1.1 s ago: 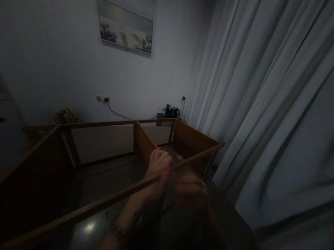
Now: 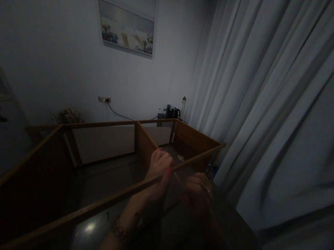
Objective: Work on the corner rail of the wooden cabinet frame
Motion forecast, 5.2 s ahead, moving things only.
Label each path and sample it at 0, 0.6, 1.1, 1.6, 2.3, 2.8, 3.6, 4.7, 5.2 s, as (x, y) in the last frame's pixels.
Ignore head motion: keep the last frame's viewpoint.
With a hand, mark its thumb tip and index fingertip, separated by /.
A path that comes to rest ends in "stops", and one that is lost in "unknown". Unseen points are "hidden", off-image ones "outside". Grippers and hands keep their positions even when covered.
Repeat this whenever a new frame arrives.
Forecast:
left hand: (171, 166)/(176, 173) (171, 166)/(172, 172) (170, 166)/(172, 172) (170, 166)/(172, 172) (170, 165)/(172, 171) (171, 166)/(172, 171) (170, 166)/(172, 171) (175, 170)/(183, 170) (171, 164)/(171, 173)
right hand: (183, 195)/(181, 191) (190, 177)/(187, 197) (190, 179)/(182, 190) (188, 189)/(186, 184) (184, 183)/(183, 204) (183, 188)/(182, 181) (189, 193)/(177, 182) (177, 199)/(175, 186) (191, 176)/(182, 180)

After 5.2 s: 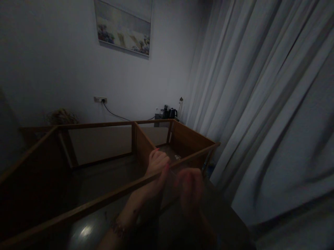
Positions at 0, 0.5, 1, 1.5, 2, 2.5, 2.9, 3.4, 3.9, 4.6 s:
left hand: (168, 162)/(168, 171) (169, 165)/(175, 170) (167, 163)/(169, 171) (166, 163)/(168, 171) (166, 164)/(169, 169) (166, 163)/(169, 169) (167, 164)/(170, 172) (168, 166)/(176, 169) (168, 164)/(171, 171) (167, 164)/(170, 170)
right hand: (187, 173)/(178, 177) (189, 177)/(180, 175) (183, 181)/(180, 185) (181, 180)/(181, 195) (181, 181)/(175, 193) (185, 185)/(177, 185) (180, 192)/(171, 184) (175, 196)/(171, 189) (177, 190)/(173, 191) (178, 192)/(175, 183)

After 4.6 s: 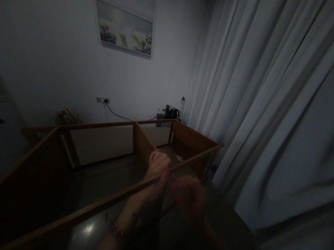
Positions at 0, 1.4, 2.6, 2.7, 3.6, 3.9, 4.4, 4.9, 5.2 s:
right hand: (180, 196)/(177, 187) (188, 193)/(179, 186) (184, 188)/(172, 177) (184, 187)/(173, 174) (177, 195)/(172, 200) (181, 194)/(170, 193) (185, 191)/(175, 193) (192, 189)/(177, 202) (177, 192)/(172, 193)

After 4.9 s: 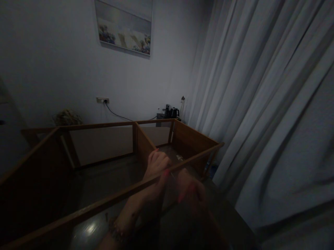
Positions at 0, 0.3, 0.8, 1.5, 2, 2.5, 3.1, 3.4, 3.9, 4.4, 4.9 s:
right hand: (191, 188)/(176, 202) (177, 192)/(171, 192) (183, 189)/(169, 188) (185, 185)/(176, 171) (182, 188)/(173, 182) (180, 190)/(168, 190) (178, 202)/(172, 203) (179, 192)/(171, 197) (185, 192)/(175, 192) (184, 193)/(172, 193) (181, 198)/(172, 194)

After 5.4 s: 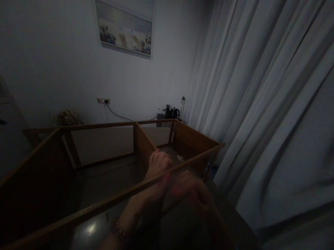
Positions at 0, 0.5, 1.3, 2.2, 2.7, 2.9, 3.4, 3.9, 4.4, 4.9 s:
right hand: (183, 197)/(171, 194) (182, 199)/(168, 195) (171, 202)/(171, 192) (185, 183)/(178, 191) (190, 187)/(178, 185) (190, 190)/(170, 190) (183, 184)/(171, 198) (185, 186)/(169, 194) (183, 186)/(170, 195) (183, 189)/(170, 199)

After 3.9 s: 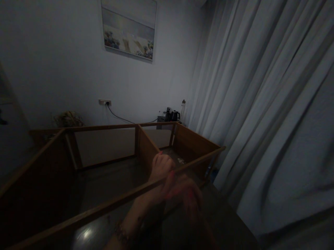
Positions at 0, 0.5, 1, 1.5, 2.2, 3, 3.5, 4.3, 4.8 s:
left hand: (174, 171)/(182, 171) (174, 169)/(177, 172) (174, 170)/(176, 174) (175, 173)/(181, 171) (172, 169)/(175, 172) stops
right hand: (188, 188)/(172, 196) (186, 188)/(173, 198) (186, 192)/(173, 201) (186, 199)/(173, 203) (178, 203)/(175, 195) (181, 199)/(177, 196) (180, 195)/(179, 202) (186, 193)/(173, 190) (188, 191)/(174, 189)

